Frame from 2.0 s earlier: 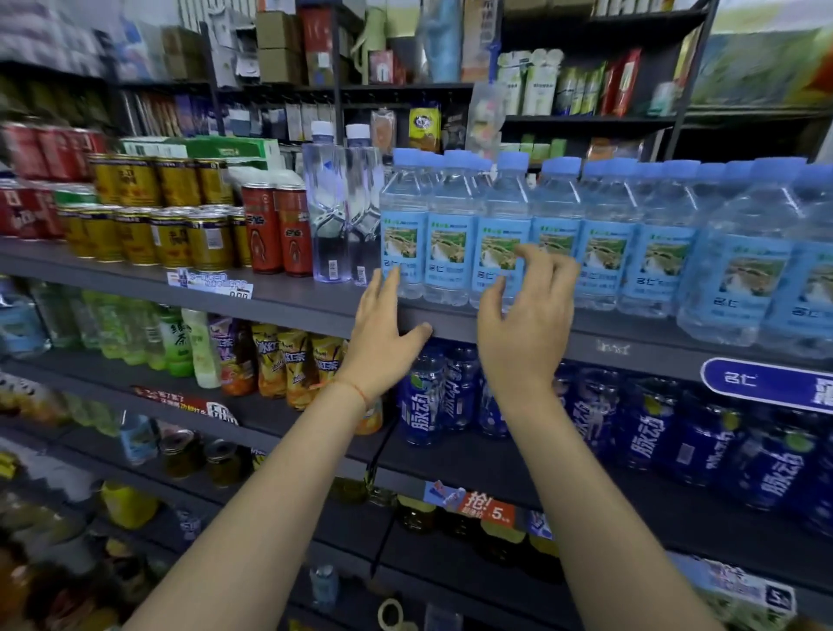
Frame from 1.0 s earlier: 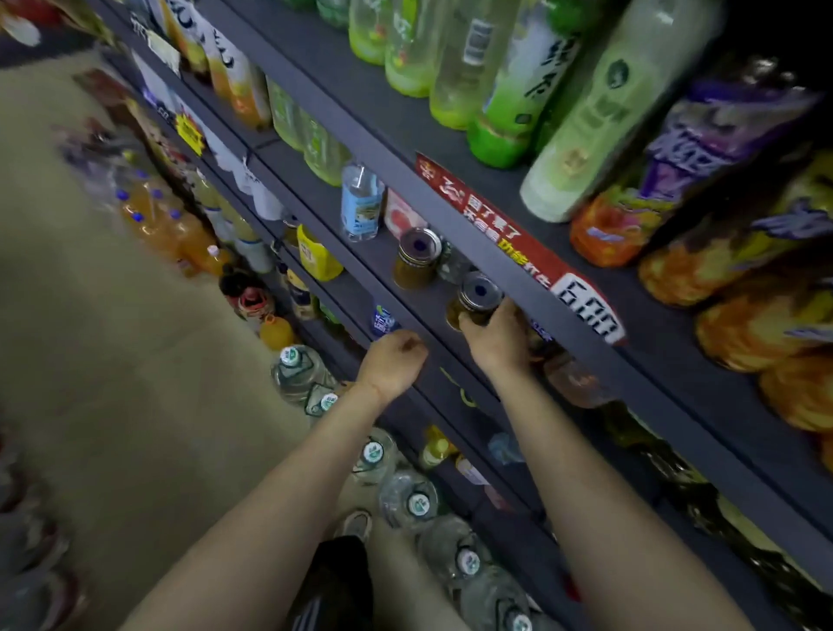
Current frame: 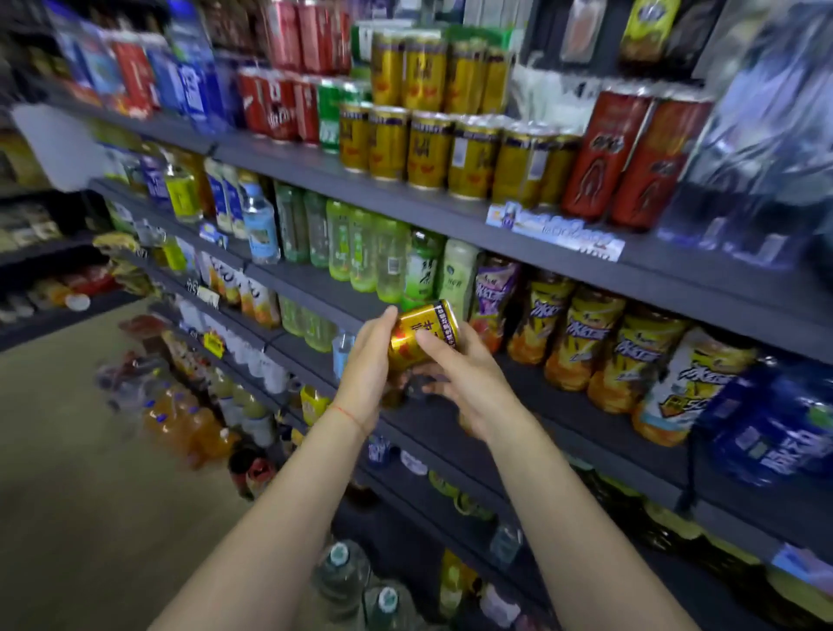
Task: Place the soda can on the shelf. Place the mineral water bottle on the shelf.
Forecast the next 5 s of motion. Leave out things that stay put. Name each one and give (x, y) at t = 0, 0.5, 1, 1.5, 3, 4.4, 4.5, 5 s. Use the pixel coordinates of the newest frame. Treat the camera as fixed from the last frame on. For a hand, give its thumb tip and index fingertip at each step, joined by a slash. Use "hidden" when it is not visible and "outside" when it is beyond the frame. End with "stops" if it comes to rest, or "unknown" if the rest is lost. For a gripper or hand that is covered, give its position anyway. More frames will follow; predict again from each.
gold soda can: (423, 334) (466, 79) (482, 65) (476, 81) hidden (488, 84) stops
mineral water bottle with light blue label: (260, 224) (260, 224) (260, 224) (260, 224) (258, 217) outside outside outside
left hand: (395, 307)/(408, 323) (390, 139)/(381, 113) (428, 154)/(433, 114) (423, 154)/(431, 114) (268, 231)/(253, 226) outside outside outside
right hand: (416, 333)/(428, 320) (435, 101)/(496, 41) (455, 79)/(499, 32) (452, 70)/(503, 49) (266, 222)/(275, 229) outside outside outside

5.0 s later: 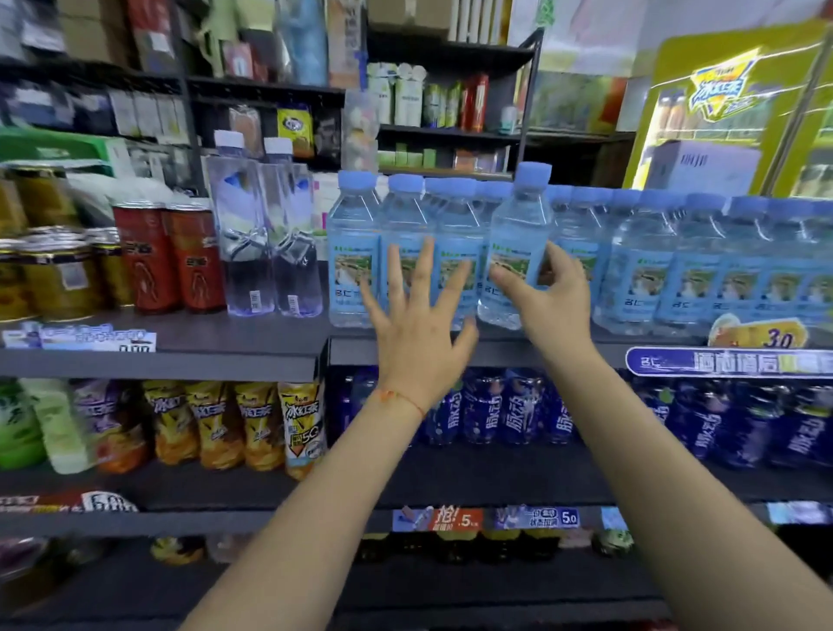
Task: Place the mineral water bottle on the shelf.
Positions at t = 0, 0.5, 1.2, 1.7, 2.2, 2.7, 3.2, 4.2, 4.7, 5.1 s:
mineral water bottle with light blue label: outside outside outside outside outside outside outside (619, 244) (548, 258) (556, 260)
left hand: (471, 316)/(463, 260) (470, 332)/(459, 289) (635, 625)/(629, 598) outside outside outside outside (559, 316)/(526, 299) (543, 349)/(503, 310) (548, 348)/(507, 312)
right hand: (486, 265)/(516, 252) (509, 300)/(531, 258) (766, 614)/(762, 607) outside outside outside outside (614, 291)/(611, 260) (542, 289)/(553, 266) (568, 323)/(583, 285)

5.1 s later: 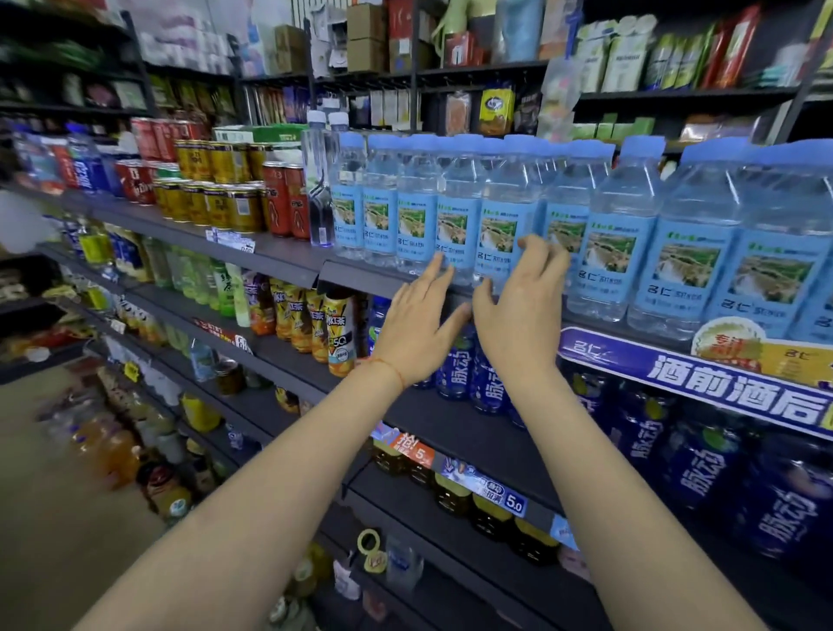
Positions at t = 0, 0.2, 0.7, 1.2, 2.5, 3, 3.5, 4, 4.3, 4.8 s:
mineral water bottle with light blue label: (203, 358) (203, 358) (203, 358) (203, 358) (119, 368) (108, 360) (189, 314) (373, 253) (505, 218) (549, 216)
left hand: (466, 303)/(452, 265) (395, 325)/(391, 296) (85, 402)/(98, 411) (67, 395)/(76, 399) (94, 333)/(102, 344) (69, 325)/(99, 339) (107, 291)/(147, 290) (291, 268)/(302, 236) (415, 268)/(421, 213) (502, 291)/(499, 235)
right hand: (489, 280)/(518, 245) (420, 312)/(422, 292) (133, 394)/(123, 396) (122, 390)/(128, 387) (126, 326)/(115, 339) (68, 346)/(79, 342) (104, 322)/(145, 301) (292, 266)/(338, 235) (432, 237)/(497, 212) (503, 234)/(570, 207)

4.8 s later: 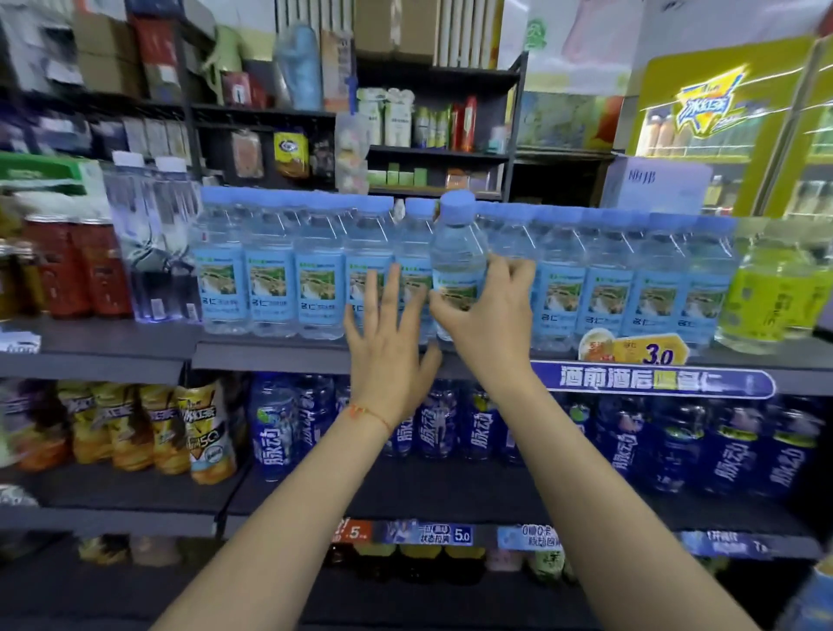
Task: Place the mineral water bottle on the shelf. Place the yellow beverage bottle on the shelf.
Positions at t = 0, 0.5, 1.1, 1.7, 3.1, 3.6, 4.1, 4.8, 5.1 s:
mineral water bottle with light blue label: (457, 267) (474, 275) (619, 285) stops
left hand: (432, 340)/(417, 288) (454, 343)/(430, 290) (457, 342)/(434, 285) outside outside outside outside outside outside
right hand: (434, 289)/(481, 260) (458, 297)/(495, 269) (470, 294)/(485, 231) outside outside outside outside outside outside

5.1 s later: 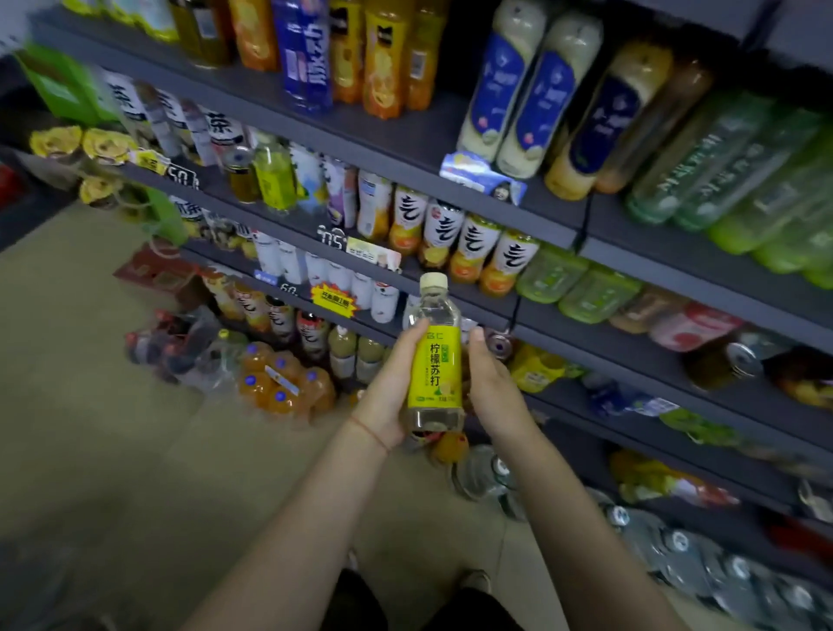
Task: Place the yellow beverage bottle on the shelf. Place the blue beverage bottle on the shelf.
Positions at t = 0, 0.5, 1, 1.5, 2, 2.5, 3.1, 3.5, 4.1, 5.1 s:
yellow-label beverage bottle: (435, 355) outside outside outside outside hidden outside outside hidden hidden
left hand: (430, 320)/(460, 339) outside outside outside outside outside outside outside outside outside
right hand: (475, 325)/(440, 350) outside outside outside outside unknown

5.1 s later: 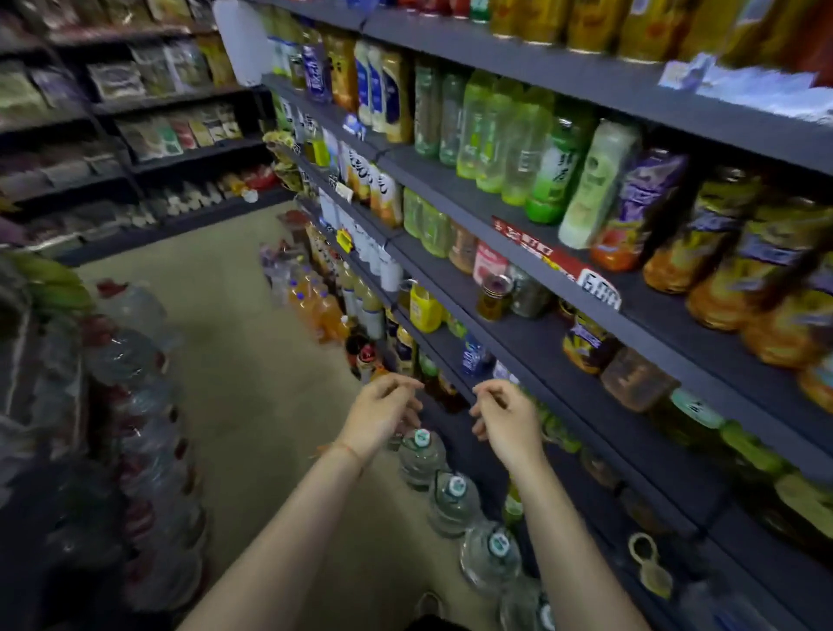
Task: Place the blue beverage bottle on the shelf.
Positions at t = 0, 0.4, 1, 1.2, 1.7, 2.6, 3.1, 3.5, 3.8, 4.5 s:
dark blue beverage bottle: (476, 354) (476, 354) (463, 355) (458, 359) (414, 359) (520, 554) outside hidden outside outside
left hand: (404, 388)/(421, 391) (409, 336)/(416, 339) (408, 342)/(413, 344) (411, 348)/(414, 351) (427, 344)/(423, 350) (554, 536)/(555, 533) outside unknown
right hand: (482, 392)/(472, 396) (438, 359)/(436, 360) (459, 332)/(462, 352) (450, 331)/(464, 350) (437, 322)/(423, 340) (523, 585)/(530, 554) outside outside outside outside

